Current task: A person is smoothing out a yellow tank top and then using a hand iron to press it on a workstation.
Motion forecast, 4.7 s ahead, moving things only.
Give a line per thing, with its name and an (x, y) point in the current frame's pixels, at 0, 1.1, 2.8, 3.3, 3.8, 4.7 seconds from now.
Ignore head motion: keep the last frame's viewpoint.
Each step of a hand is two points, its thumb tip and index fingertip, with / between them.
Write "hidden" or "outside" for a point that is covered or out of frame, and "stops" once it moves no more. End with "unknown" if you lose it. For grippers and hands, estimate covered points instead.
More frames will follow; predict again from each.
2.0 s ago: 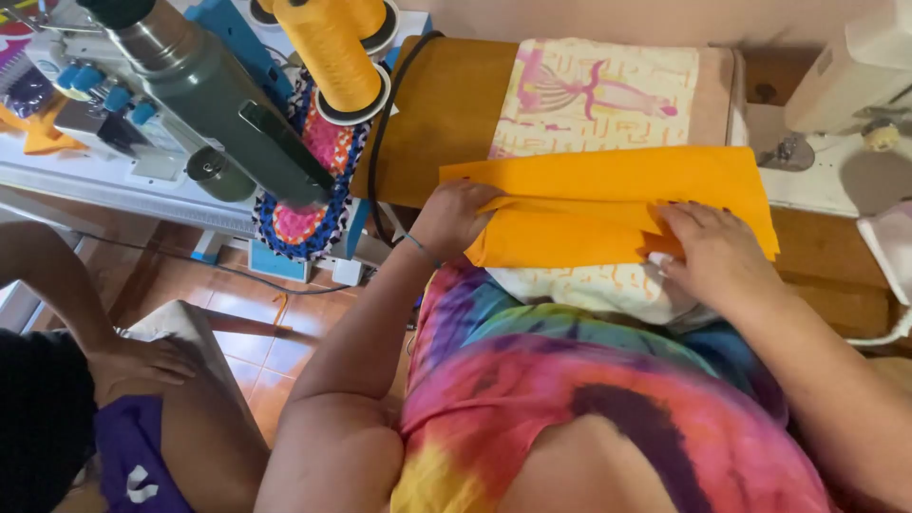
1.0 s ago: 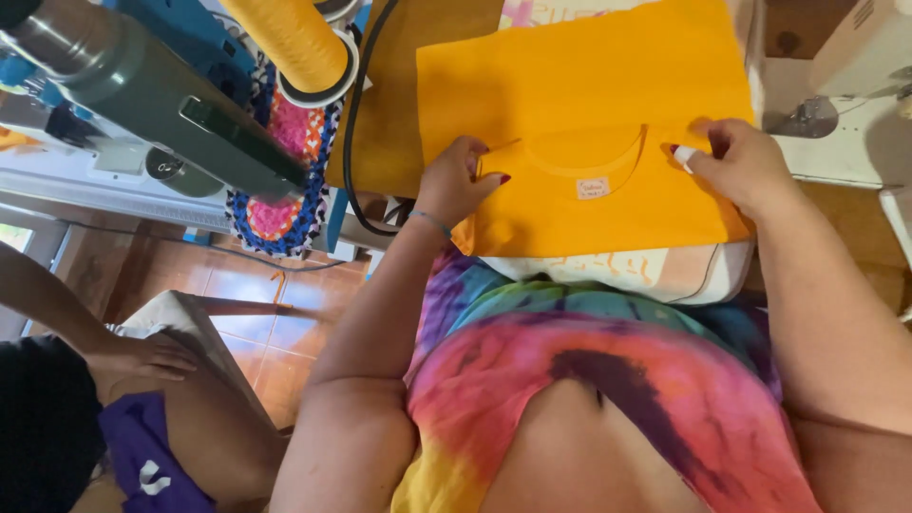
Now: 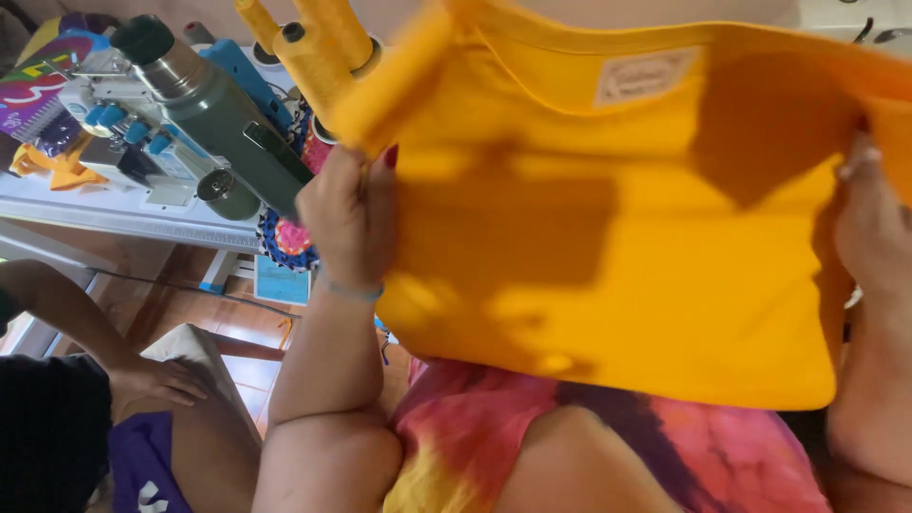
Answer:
yellow tank top: (606, 214) (566, 180) (538, 187) (538, 183) (533, 179) (536, 168)
left hand: (384, 165)/(390, 154) (473, 91)/(473, 81) unknown
right hand: (857, 169)/(852, 160) (661, 75)/(654, 69) (621, 129)/(628, 116) (629, 128)/(632, 112) (623, 136)/(635, 109) (640, 134)/(647, 120)

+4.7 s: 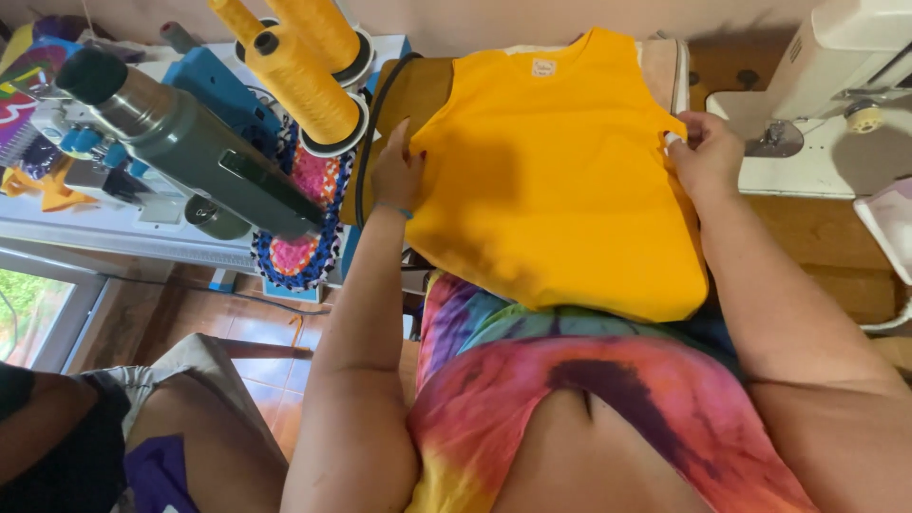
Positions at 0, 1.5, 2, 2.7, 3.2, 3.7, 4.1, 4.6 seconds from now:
yellow tank top: (553, 178) (560, 185) (560, 187) (589, 238) (577, 189) (578, 200) (569, 199) (576, 193)
left hand: (418, 153)/(408, 120) (435, 158)/(436, 156) (435, 196)/(431, 192) (438, 293)/(423, 299) (434, 73)/(443, 61) (474, 181)/(454, 181) (452, 195)/(434, 215) (573, 221)/(572, 176)
right hand: (670, 137)/(677, 120) (682, 179)/(675, 161) (670, 218)/(663, 206) (767, 335)/(775, 325) (731, 63)/(704, 32) (694, 194)/(706, 175) (703, 213)/(698, 198) (579, 219)/(571, 198)

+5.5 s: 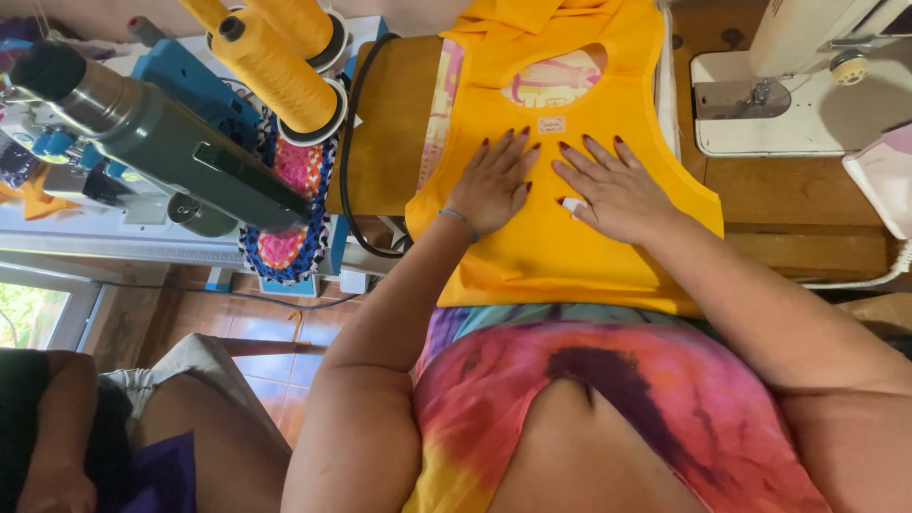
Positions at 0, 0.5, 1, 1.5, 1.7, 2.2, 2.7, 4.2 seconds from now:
left hand: (530, 186)/(539, 144) (535, 159)/(520, 119) (542, 171)/(518, 128) (567, 137)/(554, 108) (565, 130)/(553, 107) (553, 133)/(549, 134) (552, 123)/(552, 125) (593, 174)/(580, 127)
right hand: (567, 202)/(555, 162) (574, 252)/(552, 212) (621, 267)/(594, 227) (623, 267)/(595, 227) (621, 266)/(594, 227) (620, 265)/(595, 227) (620, 265)/(595, 228) outside

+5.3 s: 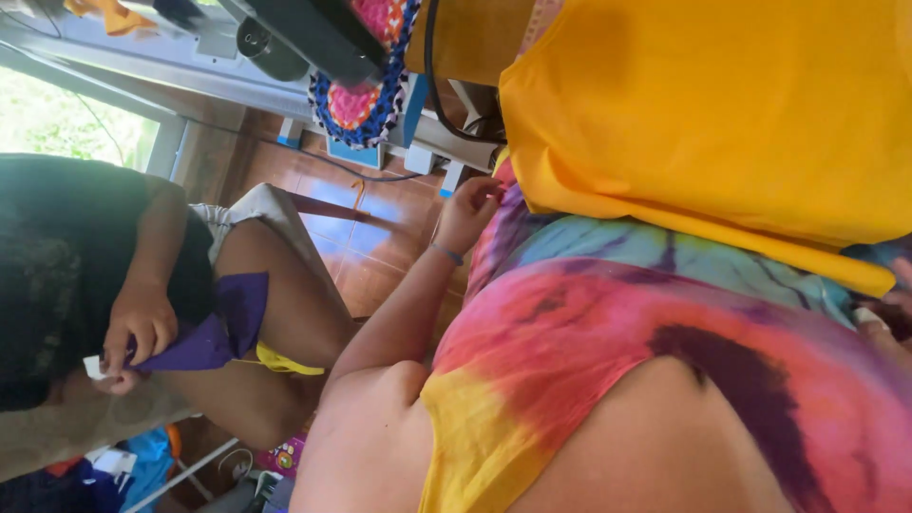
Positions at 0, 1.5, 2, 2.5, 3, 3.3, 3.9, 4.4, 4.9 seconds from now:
yellow tank top: (705, 128) (731, 96) (735, 40) (733, 19) (739, 8) (746, 14) (749, 22) (724, 32) (724, 32)
left hand: (492, 200)/(500, 185) (520, 186)/(529, 152) outside/(492, 17) outside outside outside (672, 5)/outside (672, 11)/outside (676, 2)/outside
right hand: (866, 316)/(897, 270) outside outside outside outside (893, 22)/outside (827, 35)/outside outside outside

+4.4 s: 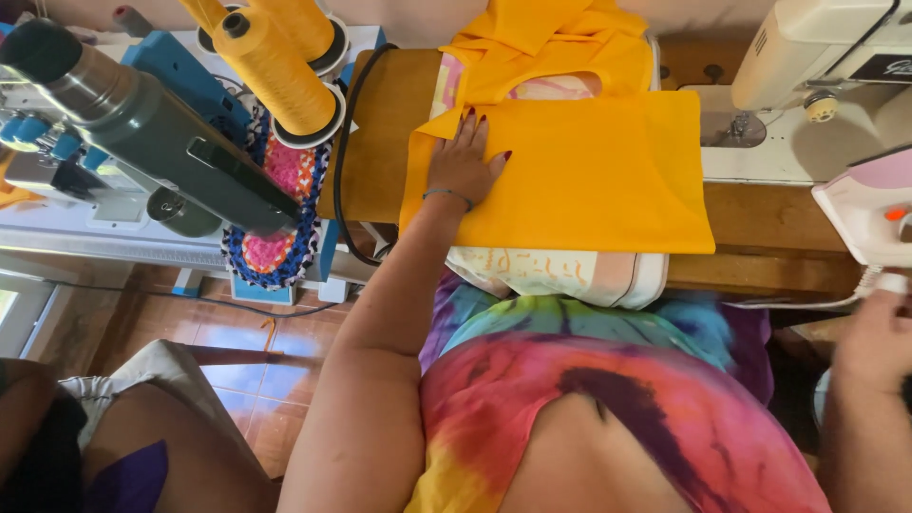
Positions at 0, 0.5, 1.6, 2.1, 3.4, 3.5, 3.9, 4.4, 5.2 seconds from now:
yellow tank top: (567, 154) (567, 154) (567, 154) (567, 154) (567, 154) (567, 154) (514, 169) (514, 179) (522, 154)
pink and white iron: (872, 211) (889, 217) (547, 131) (522, 124) (578, 144) (566, 143) (519, 128) (493, 139) (542, 176)
left hand: (506, 153)/(484, 118) (506, 147)/(485, 114) (474, 143)/(474, 112) (451, 152)/(462, 100) (455, 140)/(451, 104) (446, 140)/(452, 108) (409, 138)/(405, 135) (405, 133)/(404, 126) (416, 143)/(408, 127)
right hand: (895, 280)/(879, 296) outside/(909, 212) (558, 124)/(530, 85) (525, 113)/(550, 92) (582, 127)/(604, 104) (566, 127)/(600, 106) (511, 121)/(545, 100) (483, 130)/(515, 108) (558, 165)/(585, 144)

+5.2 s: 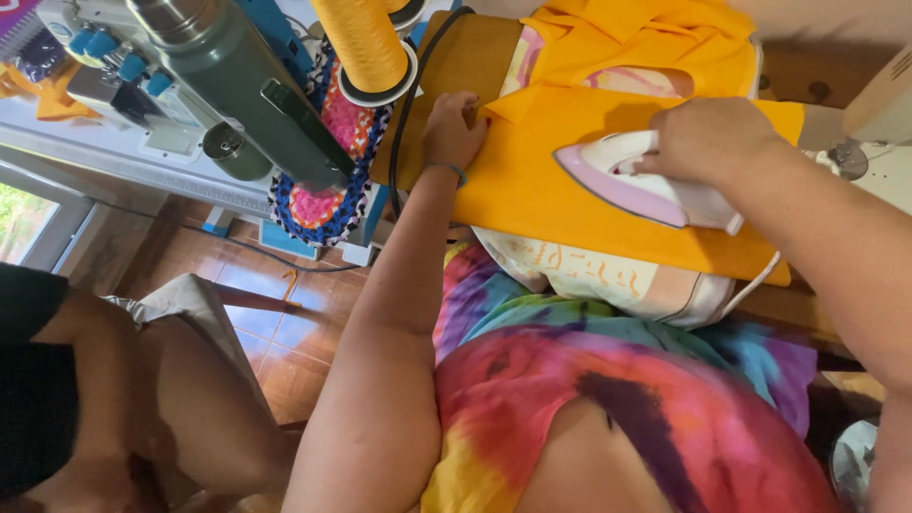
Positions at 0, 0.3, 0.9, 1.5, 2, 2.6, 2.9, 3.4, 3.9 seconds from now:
yellow tank top: (598, 150) (591, 160) (590, 160) (601, 129) (595, 155) (592, 158) stops
pink and white iron: (641, 181) (651, 149) (600, 120) (588, 176) (657, 143) (658, 142) (649, 144) (650, 146) (649, 139)
left hand: (483, 118)/(478, 101) (482, 111)/(479, 113) (488, 95)/(470, 128) (483, 107)/(480, 116) (480, 104)/(474, 127) (473, 103)/(470, 121) (466, 96)/(463, 139) (464, 83)/(471, 123) outside
right hand: (635, 168)/(667, 150) (646, 135)/(664, 98) (582, 104)/(620, 89) (574, 164)/(595, 143) (650, 124)/(680, 102) (652, 121)/(678, 102) (649, 124)/(684, 103) (638, 129)/(684, 99) (647, 122)/(682, 93)

